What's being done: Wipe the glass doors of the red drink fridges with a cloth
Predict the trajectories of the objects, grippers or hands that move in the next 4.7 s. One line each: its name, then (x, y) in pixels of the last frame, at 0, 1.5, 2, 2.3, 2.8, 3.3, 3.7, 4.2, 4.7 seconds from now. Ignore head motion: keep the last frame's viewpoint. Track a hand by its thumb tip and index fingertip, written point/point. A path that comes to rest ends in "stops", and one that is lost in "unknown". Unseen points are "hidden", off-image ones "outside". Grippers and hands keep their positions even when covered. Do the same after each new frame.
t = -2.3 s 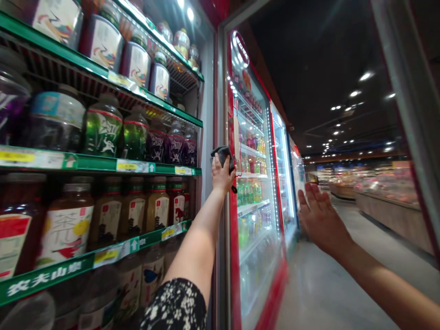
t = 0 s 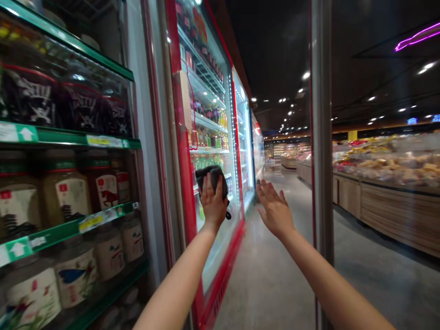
dark grey and yellow cloth: (212, 183) (257, 186) (251, 185) (259, 170) (269, 172) (286, 173) (292, 197) (302, 181) (315, 155)
glass fridge door: (247, 147) hidden (241, 144) (242, 141) (243, 138) (247, 137) (244, 137) stops
left hand: (222, 197)/(220, 178) (256, 200)/(268, 185) (255, 200)/(265, 185) (264, 186)/(270, 167) (275, 191)/(282, 173) (284, 186)/(291, 166) (257, 182)/(261, 165) stops

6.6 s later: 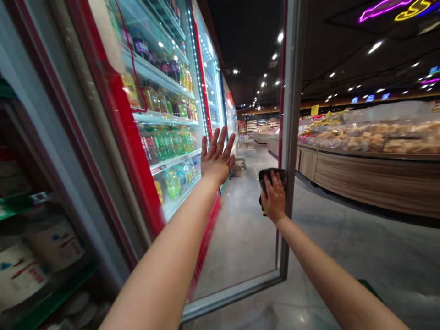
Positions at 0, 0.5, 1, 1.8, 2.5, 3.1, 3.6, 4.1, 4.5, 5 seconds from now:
dark grey and yellow cloth: (272, 185) (243, 190) (218, 197) (199, 200) (181, 201) (172, 219) (151, 191) (159, 244) (169, 234) (186, 251)
glass fridge door: (213, 115) (203, 113) (208, 122) (209, 125) (216, 130) (219, 128) (206, 140) (207, 152) (212, 153) (214, 149)
left hand: (232, 156)/(235, 134) (208, 171)/(214, 143) (200, 176)/(204, 146) (137, 225)/(136, 197) (133, 272)/(133, 245) (134, 272)/(128, 248) (134, 279)/(133, 247) (131, 295)/(117, 272) (137, 286)/(126, 262) (147, 279)/(144, 254)
right hand: (260, 194)/(259, 178) (234, 203)/(228, 188) (213, 212)/(201, 200) (193, 215)/(176, 205) (175, 215)/(152, 208) (162, 237)/(143, 230) (142, 209)/(119, 206) (155, 258)/(128, 266) (162, 254)/(140, 250) (185, 259)/(166, 264)

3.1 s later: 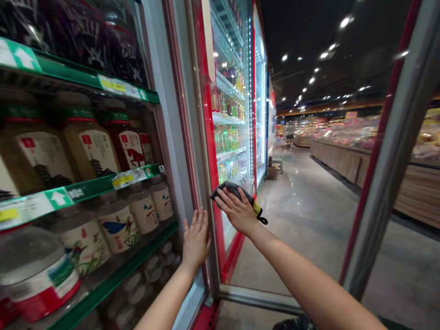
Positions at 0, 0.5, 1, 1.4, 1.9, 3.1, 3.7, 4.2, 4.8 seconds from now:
dark grey and yellow cloth: (236, 197) (225, 170) (225, 215) (233, 209) (244, 227) (295, 182) (312, 212) (319, 223) (319, 236)
glass fridge door: (289, 119) (279, 129) (273, 142) (277, 144) (277, 140) (275, 125) (265, 126) (272, 132) (273, 137)
left hand: (205, 231)/(206, 211) (205, 237)/(207, 212) (203, 248)/(199, 226) (207, 242)/(205, 221) (215, 239)/(217, 218) (249, 215)/(251, 196) (252, 213)/(251, 194) (252, 212)/(251, 192) (270, 219)/(278, 197)
right hand: (227, 210)/(216, 201) (218, 183)/(205, 178) (221, 225)/(205, 224) (226, 223)/(213, 215) (242, 234)/(228, 232) (281, 195)/(281, 181) (296, 210)/(307, 198) (306, 226)/(314, 212) (318, 237)/(317, 220)

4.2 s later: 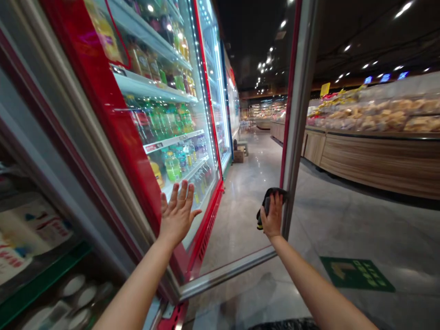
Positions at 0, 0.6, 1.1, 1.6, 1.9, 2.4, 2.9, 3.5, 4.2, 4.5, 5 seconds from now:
dark grey and yellow cloth: (272, 204) (274, 216) (281, 204) (282, 212) (272, 206) (265, 222) (259, 214) (220, 222) (199, 259) (193, 255) (204, 249)
glass fridge door: (210, 105) (214, 112) (209, 122) (211, 120) (212, 121) (212, 123) (212, 129) (210, 126) (204, 144) (202, 147) (203, 147)
left hand: (199, 209)/(191, 187) (223, 212)/(226, 187) (222, 214)/(227, 187) (223, 215)/(228, 188) (223, 216)/(227, 189) (223, 217)/(227, 189) (221, 213)/(226, 186) (172, 223)/(187, 201) stops
right hand: (260, 209)/(267, 195) (273, 216)/(271, 201) (279, 205)/(271, 196) (278, 212)/(272, 202) (265, 205)/(271, 193) (258, 219)/(270, 210) (250, 215)/(258, 203) (213, 234)/(211, 220) (187, 269)/(172, 267) (183, 273)/(168, 270) (197, 263)/(184, 260)

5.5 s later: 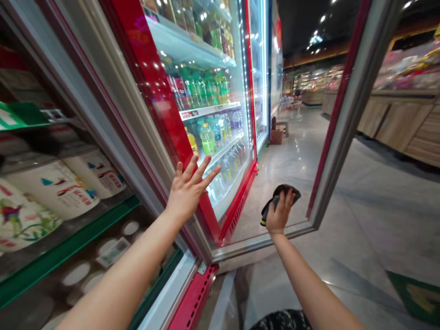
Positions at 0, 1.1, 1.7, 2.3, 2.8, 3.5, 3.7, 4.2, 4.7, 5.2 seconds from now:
dark grey and yellow cloth: (280, 202) (300, 211) (304, 230) (319, 232) (316, 227) (305, 217) (294, 205) (279, 199) (275, 217) (258, 245)
glass fridge door: (247, 81) (262, 88) (274, 90) (276, 85) (277, 82) (265, 90) (263, 92) (262, 95) (259, 101) (255, 112)
left hand: (203, 184)/(219, 167) (236, 203)/(260, 183) (238, 204)/(262, 185) (235, 208)/(260, 188) (235, 205)/(259, 186) (234, 206)/(259, 183) (235, 205)/(259, 184) (238, 203)/(259, 184) (238, 203)/(259, 188) (236, 206)/(258, 192)
right hand: (269, 205)/(277, 193) (301, 203)/(324, 202) (306, 222)/(316, 216) (328, 217)/(340, 216) (324, 216)/(343, 217) (305, 210)/(315, 200) (287, 210)/(291, 194) (274, 212)/(273, 199) (273, 228)/(264, 218) (255, 256)/(243, 258)

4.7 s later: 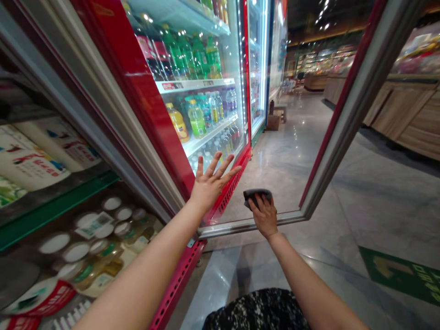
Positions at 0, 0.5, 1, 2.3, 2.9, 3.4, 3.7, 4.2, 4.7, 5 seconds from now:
dark grey and yellow cloth: (258, 199) (241, 225) (223, 230) (297, 209) (290, 217) (289, 218) (288, 218) (308, 193) (320, 174) (323, 154)
glass fridge door: (241, 69) (237, 83) (233, 84) (260, 40) (267, 54) (265, 57) (267, 51) (266, 51) (255, 29) (245, 23)
left hand: (220, 183)/(240, 167) (218, 186)/(238, 171) (218, 188)/(238, 174) (241, 189)/(266, 174) (243, 189)/(268, 172) (243, 191)/(267, 173) (245, 190)/(268, 174) (243, 190)/(266, 174) (241, 189)/(264, 174) (243, 185)/(262, 173)
right hand: (257, 209)/(248, 199) (238, 233)/(226, 235) (211, 243)/(209, 233) (292, 210)/(307, 201) (292, 205)/(297, 207) unknown

